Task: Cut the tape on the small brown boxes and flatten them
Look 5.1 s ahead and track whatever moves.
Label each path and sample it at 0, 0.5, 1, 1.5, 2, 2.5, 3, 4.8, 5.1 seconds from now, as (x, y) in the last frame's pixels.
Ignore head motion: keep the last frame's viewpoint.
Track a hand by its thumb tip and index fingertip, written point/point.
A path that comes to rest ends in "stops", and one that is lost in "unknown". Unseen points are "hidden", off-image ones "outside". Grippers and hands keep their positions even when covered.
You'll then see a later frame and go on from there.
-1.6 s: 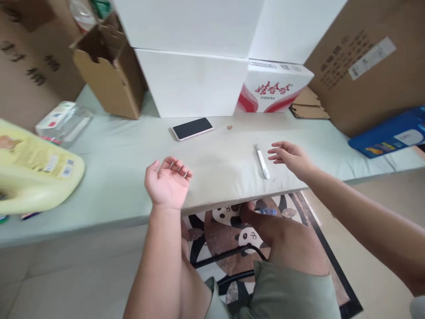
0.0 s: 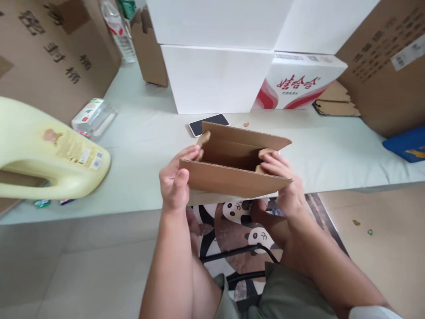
small brown cardboard box: (234, 164) (247, 158) (246, 162) (243, 161) (244, 161) (244, 161) (244, 162) (249, 151) (246, 150)
left hand: (183, 165)/(195, 159) (227, 155)/(211, 143) (223, 162)/(214, 146) (218, 163)/(223, 146) (218, 165)/(222, 151) (216, 164)/(224, 153) (217, 165)/(224, 154) (230, 161)/(228, 157) (249, 168)/(253, 151)
right hand: (283, 182)/(262, 166) (288, 168)/(297, 149) (287, 172)/(283, 159) (290, 171)/(286, 150) (289, 172)/(280, 159) (290, 171)/(277, 159) (288, 174)/(277, 159) (285, 179)/(274, 165) (270, 183)/(260, 171)

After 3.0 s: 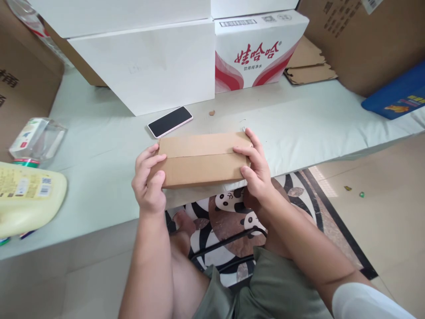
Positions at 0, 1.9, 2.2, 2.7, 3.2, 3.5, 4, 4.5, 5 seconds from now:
small brown cardboard box: (203, 159) (210, 146) (199, 148) (196, 150) (198, 151) (199, 149) (198, 149) (188, 151) (193, 147)
white utility knife: (243, 133) (243, 133) (243, 133) (249, 145) (257, 149) (252, 175) (237, 190) (242, 155) (231, 148)
left hand: (162, 172)/(167, 160) (191, 161)/(192, 155) (193, 170)/(196, 150) (181, 170)/(190, 155) (177, 171)/(191, 154) (180, 172)/(195, 155) (179, 171)/(196, 155) (167, 171)/(172, 156) (150, 162)/(162, 160)
right hand: (239, 168)/(231, 152) (235, 174)/(224, 161) (222, 181)/(210, 170) (248, 155)/(249, 142) (264, 157)/(248, 142) (269, 182)/(255, 185) (242, 193)/(232, 198) (235, 168)/(236, 150) (235, 173)/(222, 160)

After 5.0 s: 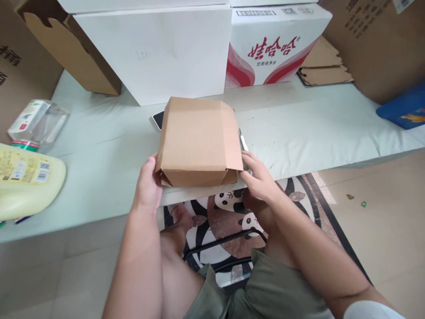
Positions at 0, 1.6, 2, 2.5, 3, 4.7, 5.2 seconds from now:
small brown cardboard box: (199, 142) (174, 156) (174, 142) (217, 146) hidden (314, 66) (314, 66)
left hand: (153, 154)/(166, 153) (122, 156)/(131, 150) (122, 168)/(124, 143) (111, 156)/(134, 150) (128, 152)/(146, 152) (142, 130)/(168, 135) (87, 151)/(129, 150)
right hand: (240, 172)/(228, 158) (251, 154)/(258, 142) (250, 150)/(254, 160) (286, 162)/(288, 173) unknown

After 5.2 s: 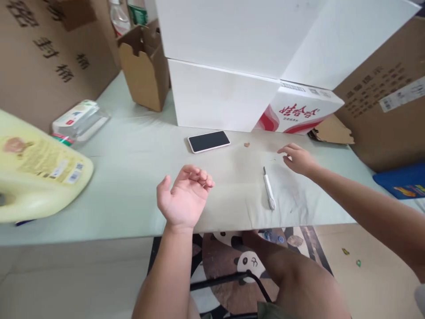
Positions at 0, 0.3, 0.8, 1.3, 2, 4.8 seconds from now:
small brown cardboard box: (146, 69) (146, 69) (133, 74) (120, 77) (241, 191) (269, 186)
left hand: (169, 172)/(195, 175) (112, 186)/(144, 187) (91, 190)/(116, 192) (75, 195)/(107, 194) (181, 190)/(204, 183) unknown
right hand: (284, 158)/(276, 155) (202, 137)/(188, 137) (141, 85)/(142, 84) (154, 112)/(150, 112) (293, 218)/(262, 192) (288, 219)/(273, 190)

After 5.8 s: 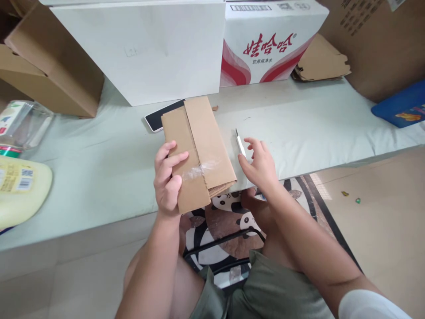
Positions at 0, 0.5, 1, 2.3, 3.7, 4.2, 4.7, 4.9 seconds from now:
small brown cardboard box: (197, 152) (198, 152) (201, 149) (204, 148) (202, 149) (195, 148) (193, 139) (196, 137)
white utility knife: (240, 146) (230, 148) (245, 223) (263, 199) hidden (247, 143) (242, 137) (242, 137)
left hand: (178, 173)/(187, 158) (181, 174)/(191, 156) (182, 174)/(195, 154) (188, 173)/(200, 152) (184, 175)/(197, 152) (177, 172)/(181, 152) (153, 160)/(149, 159) (155, 162)/(150, 157)
right hand: (240, 156)/(242, 141) (238, 164)/(227, 153) (238, 219)/(233, 220) (254, 190)/(243, 196) unknown

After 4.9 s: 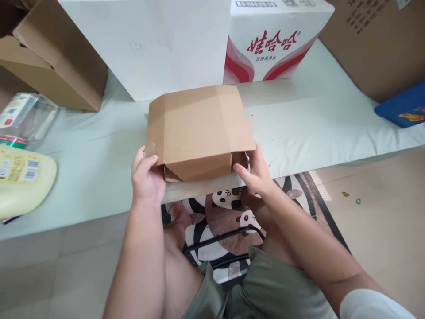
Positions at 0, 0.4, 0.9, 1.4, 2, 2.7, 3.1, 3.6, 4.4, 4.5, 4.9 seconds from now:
small brown cardboard box: (199, 131) (204, 132) (210, 136) (192, 160) (182, 145) (185, 139) (258, 111) (270, 95) (289, 69) stops
left hand: (158, 155)/(153, 150) (160, 150)/(163, 146) (159, 155)/(161, 154) (152, 153)/(146, 161) (124, 150)/(134, 139) (137, 150)/(136, 142) (91, 158)/(116, 142) (87, 152)/(111, 147) (7, 185)/(42, 175) (7, 185)/(34, 176) outside/(16, 181)
right hand: (234, 164)/(237, 136) (234, 161)/(241, 144) (261, 141)/(261, 150) (261, 145)/(255, 150) (250, 144)/(250, 144) (236, 154)/(243, 163) (294, 155)/(293, 163) unknown

